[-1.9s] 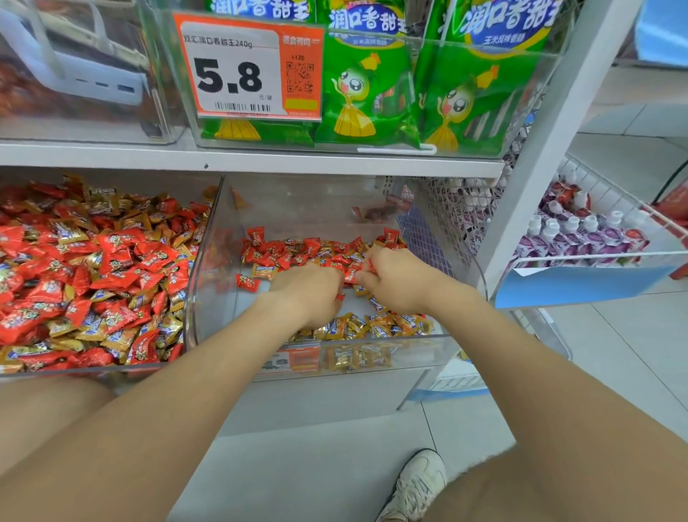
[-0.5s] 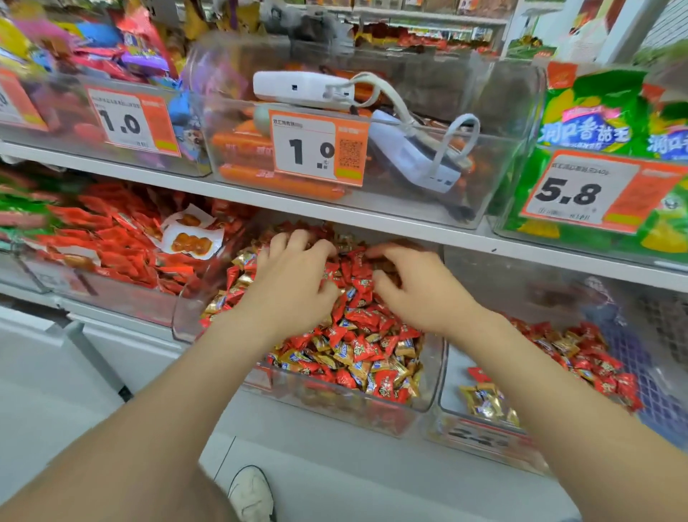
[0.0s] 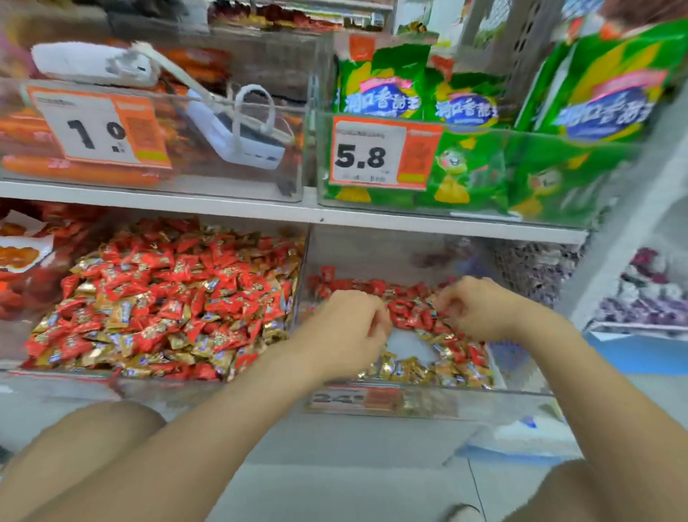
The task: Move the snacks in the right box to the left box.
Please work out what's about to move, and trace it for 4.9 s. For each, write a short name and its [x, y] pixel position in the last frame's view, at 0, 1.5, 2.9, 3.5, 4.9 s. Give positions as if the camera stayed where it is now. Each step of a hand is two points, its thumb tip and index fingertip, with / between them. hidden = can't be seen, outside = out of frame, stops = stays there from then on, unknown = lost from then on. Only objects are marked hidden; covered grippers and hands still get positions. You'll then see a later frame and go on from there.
left hand: [375, 325]/[381, 333] [401, 344]/[383, 332] [388, 329]/[387, 319] [398, 305]/[389, 313] [285, 273]/[299, 270]
right hand: [460, 317]/[437, 316] [447, 299]/[437, 307] [428, 309]/[429, 318] [409, 325]/[423, 329] [332, 276]/[314, 259]

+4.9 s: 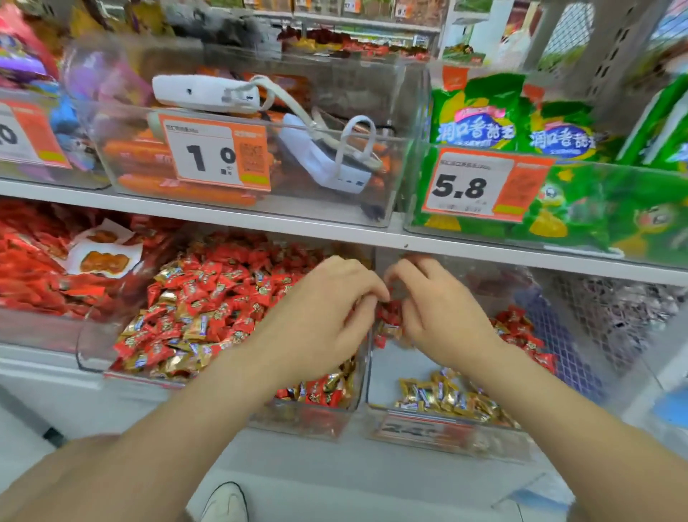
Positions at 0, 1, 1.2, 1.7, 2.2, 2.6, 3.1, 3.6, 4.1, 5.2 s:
third handful of red candies: hidden [451, 323] [461, 336] [473, 348] [475, 353] [474, 351] [476, 352] [472, 353] [470, 356] [473, 342]
left hand: [371, 298]/[383, 296] [419, 342]/[400, 307] [426, 347]/[447, 317] [432, 368]/[470, 334] [465, 359]/[472, 342] [449, 342]/[461, 342] [457, 330]/[445, 344] [453, 367]/[462, 332] [452, 366]/[455, 345] [445, 369]/[444, 351]
right hand: [409, 302]/[389, 283] [491, 349]/[461, 316] [502, 336]/[473, 312] [548, 384]/[523, 365] [515, 355]/[513, 348] [518, 343]/[517, 349] [498, 316]/[519, 342] [499, 382]/[485, 341] [491, 370]/[484, 361] [498, 331]/[527, 357]

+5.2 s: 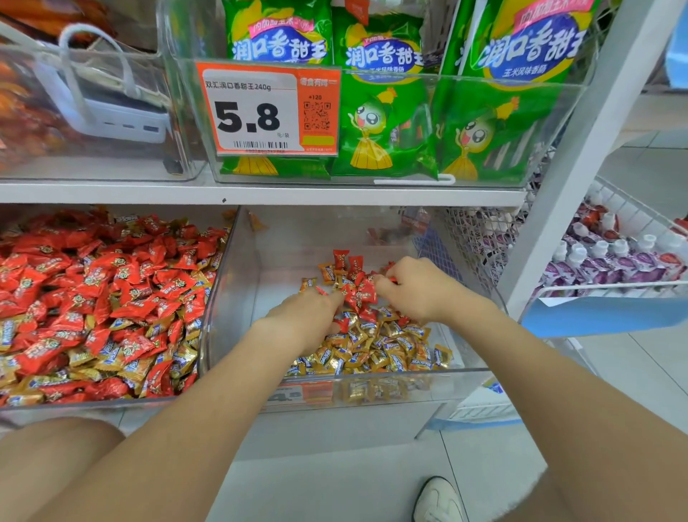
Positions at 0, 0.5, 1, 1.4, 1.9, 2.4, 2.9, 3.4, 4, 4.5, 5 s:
third handful of red candies: [358, 294] [346, 296] [341, 268] [172, 271] [152, 253] hidden hidden hidden hidden hidden hidden
fourth handful of red candies: hidden hidden hidden [337, 282] [337, 282] [337, 282] [337, 282] [364, 286] [362, 282] [362, 280] [369, 283]
left hand: [334, 326]/[334, 309] [330, 302]/[318, 295] [339, 267]/[320, 264] [163, 258]/[144, 252] [137, 233]/[135, 206] [238, 292]/[264, 271] [315, 317]/[340, 285] [331, 313]/[348, 298] [351, 320]/[348, 300] [330, 278]/[331, 278] [331, 273]/[342, 258]
right hand: [379, 279]/[405, 300] [361, 315]/[345, 296] [347, 273]/[341, 282] [166, 285]/[167, 273] [157, 238]/[167, 222] [317, 273]/[293, 283] [414, 326]/[383, 294] [379, 318]/[376, 305] [396, 290]/[400, 302] [387, 275]/[381, 273] [397, 278]/[391, 278]

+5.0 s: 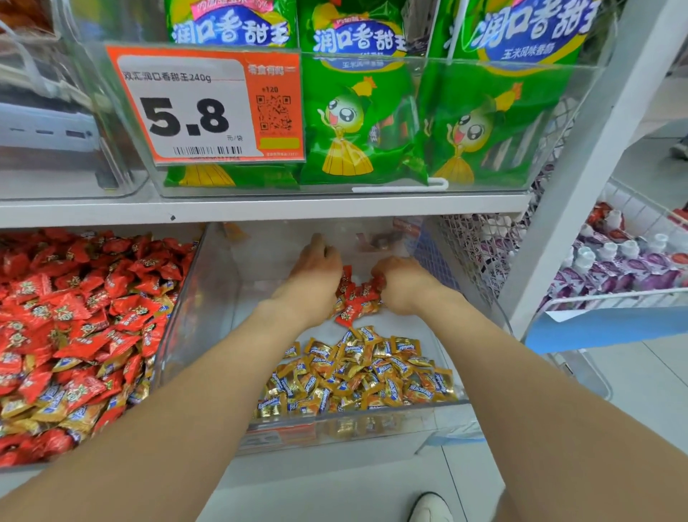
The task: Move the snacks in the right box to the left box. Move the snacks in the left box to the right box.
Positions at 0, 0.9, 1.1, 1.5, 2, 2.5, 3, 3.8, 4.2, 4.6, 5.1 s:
fourth handful of red candies: [358, 296] [352, 305] [352, 299] [343, 303] [326, 305] [317, 315] [338, 276] [82, 270] hidden hidden hidden
left hand: [317, 286]/[328, 270] [344, 320]/[357, 291] [349, 313]/[346, 299] [322, 303]/[338, 300] [308, 309]/[330, 293] [322, 304]/[326, 305] [321, 274]/[323, 277] [56, 264]/[69, 230] [45, 282]/[76, 222] [1, 385]/outside outside
right hand: [389, 289]/[382, 288] [352, 309]/[366, 299] [353, 300]/[367, 308] [372, 278]/[396, 295] [346, 299]/[354, 307] [337, 332]/[343, 309] [353, 285]/[360, 293] [123, 276]/[86, 222] [114, 285]/[99, 225] [99, 367]/[84, 357] [69, 466]/[61, 474]

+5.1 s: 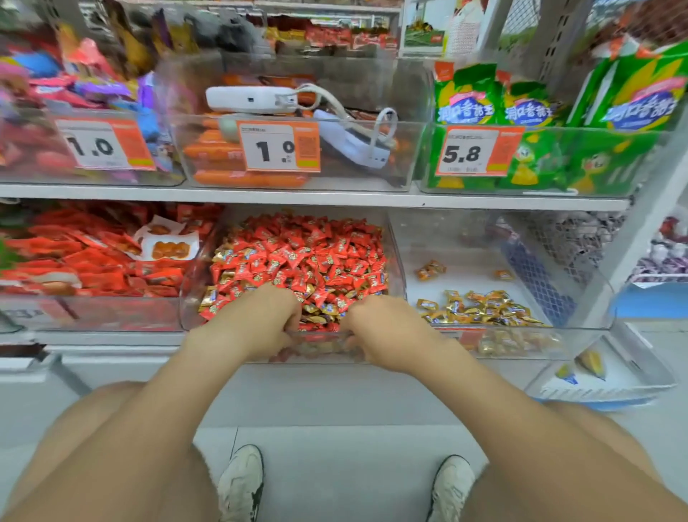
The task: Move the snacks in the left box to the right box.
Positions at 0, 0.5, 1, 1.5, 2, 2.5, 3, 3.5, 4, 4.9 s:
handful of gold candies: hidden hidden hidden hidden hidden [314, 293] [294, 276] [290, 278] [289, 268] [308, 295]
handful of gold candies: hidden hidden [345, 290] [352, 298] [344, 296] [337, 294] [329, 271] [340, 279] [354, 302] [340, 292]
left hand: [280, 340]/[283, 338] [313, 314]/[310, 309] [299, 324]/[305, 311] [300, 307]/[300, 306] [306, 322]/[325, 290] [312, 311]/[319, 283] [296, 299]/[308, 273] [295, 284]/[299, 277] [298, 276]/[300, 275] [315, 311]/[322, 295]
right hand: [356, 337]/[354, 339] [322, 313]/[319, 301] [345, 289]/[344, 291] [361, 294]/[353, 301] [357, 327]/[351, 314] [340, 301]/[350, 304] [334, 267]/[355, 283] [350, 282]/[358, 297] [339, 322]/[341, 313] [330, 293]/[342, 302]

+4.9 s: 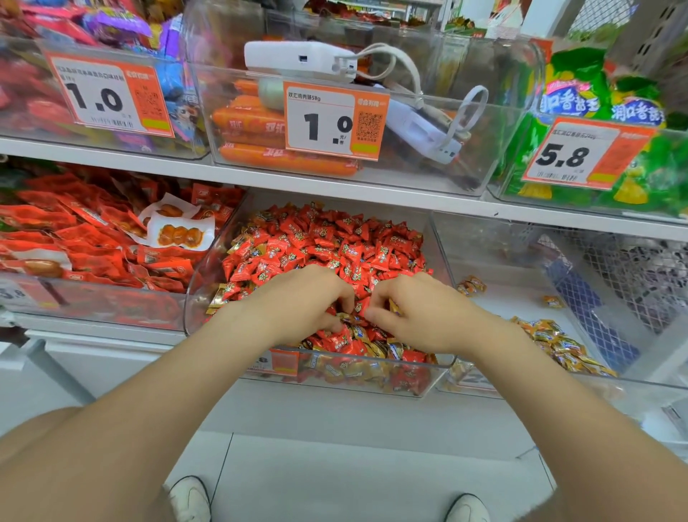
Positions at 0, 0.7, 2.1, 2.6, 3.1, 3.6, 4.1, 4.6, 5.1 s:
handful of gold candies: [338, 307] [330, 295] [265, 311] [285, 321] [290, 309] [292, 324] [279, 275] [478, 327] [516, 334]
handful of gold candies: [378, 309] [363, 317] [321, 282] [329, 282] [350, 313] [328, 330] [329, 316] [551, 301] [580, 350]
left hand: [345, 327]/[355, 308] [339, 310]/[322, 301] [260, 336]/[286, 321] [285, 339]/[298, 329] [310, 319]/[266, 326] [299, 341]/[303, 332] [294, 275]/[289, 283] [510, 320]/[492, 332] [512, 356]/[503, 339]
right hand: [367, 308]/[380, 321] [357, 328]/[368, 325] [322, 282]/[340, 302] [320, 280]/[332, 297] [335, 323]/[345, 331] [314, 343]/[333, 348] [315, 326]/[347, 336] [540, 303]/[553, 326] [602, 359]/[608, 368]

